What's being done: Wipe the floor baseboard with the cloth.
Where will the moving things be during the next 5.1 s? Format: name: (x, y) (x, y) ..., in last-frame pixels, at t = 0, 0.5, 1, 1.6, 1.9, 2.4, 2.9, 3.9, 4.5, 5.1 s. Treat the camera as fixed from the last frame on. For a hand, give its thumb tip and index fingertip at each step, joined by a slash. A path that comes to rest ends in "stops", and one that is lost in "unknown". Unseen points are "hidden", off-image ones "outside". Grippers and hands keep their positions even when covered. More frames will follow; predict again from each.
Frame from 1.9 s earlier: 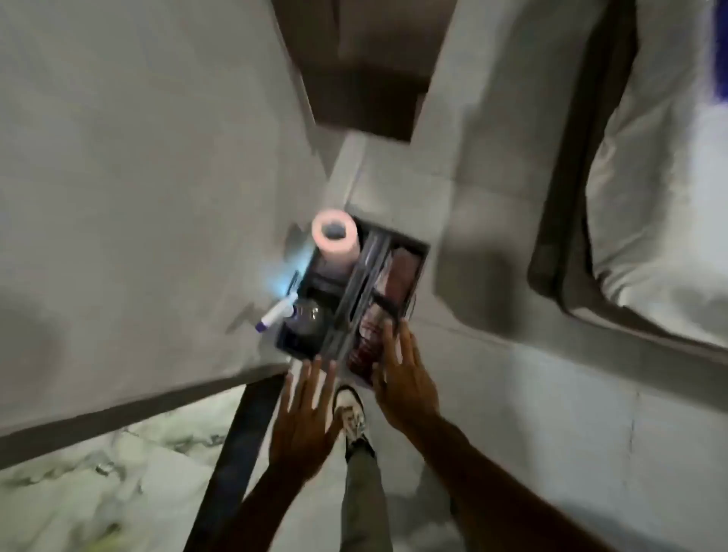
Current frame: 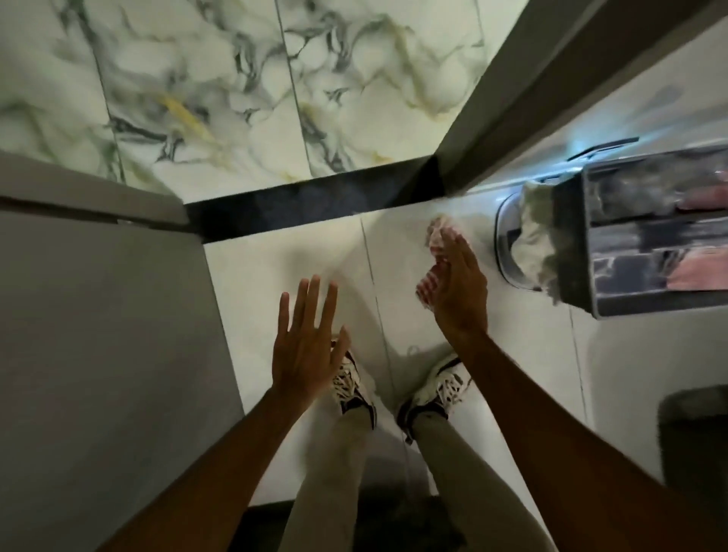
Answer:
red and white checked cloth: hidden (401, 205) (351, 186) (368, 205) (381, 167) (382, 163) (395, 164) (348, 186) (314, 179) (268, 193)

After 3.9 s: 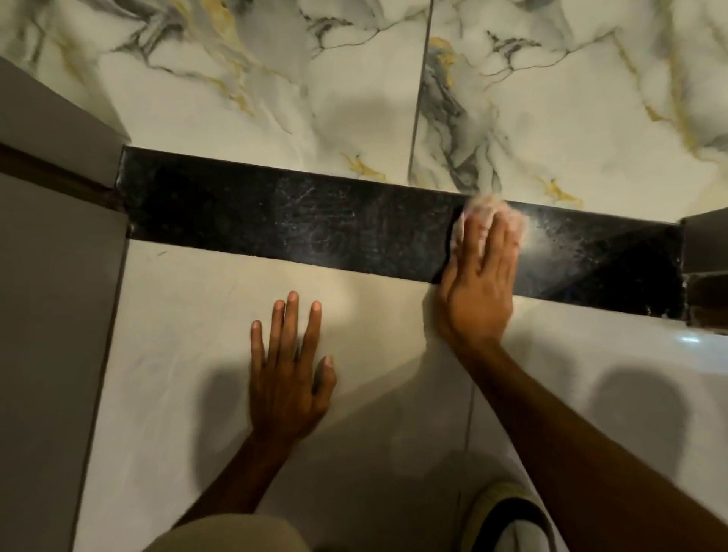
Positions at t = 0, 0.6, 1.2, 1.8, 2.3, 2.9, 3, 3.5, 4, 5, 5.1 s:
red and white checked cloth: (488, 224) (419, 186) (308, 178) (202, 189) (150, 199) (168, 236) (235, 238) (414, 226) (588, 255) (666, 294) (652, 246)
left hand: (324, 353)/(306, 305) (305, 343)/(276, 298) (280, 344)/(248, 303) (255, 336)/(210, 312) (256, 335)/(209, 316) (259, 335)/(210, 316) (262, 335)/(214, 314) (332, 344)/(308, 297) (444, 358)/(435, 303) (470, 354)/(468, 299) (470, 352)/(470, 298)
right hand: (457, 252)/(485, 216) (388, 216)/(409, 172) (289, 217)/(297, 168) (214, 234)/(197, 185) (173, 242)/(142, 199) (195, 282)/(159, 244) (255, 281)/(229, 241) (399, 271)/(404, 226) (550, 286)/(600, 251) (614, 304)/(652, 281) (595, 257)/(639, 236)

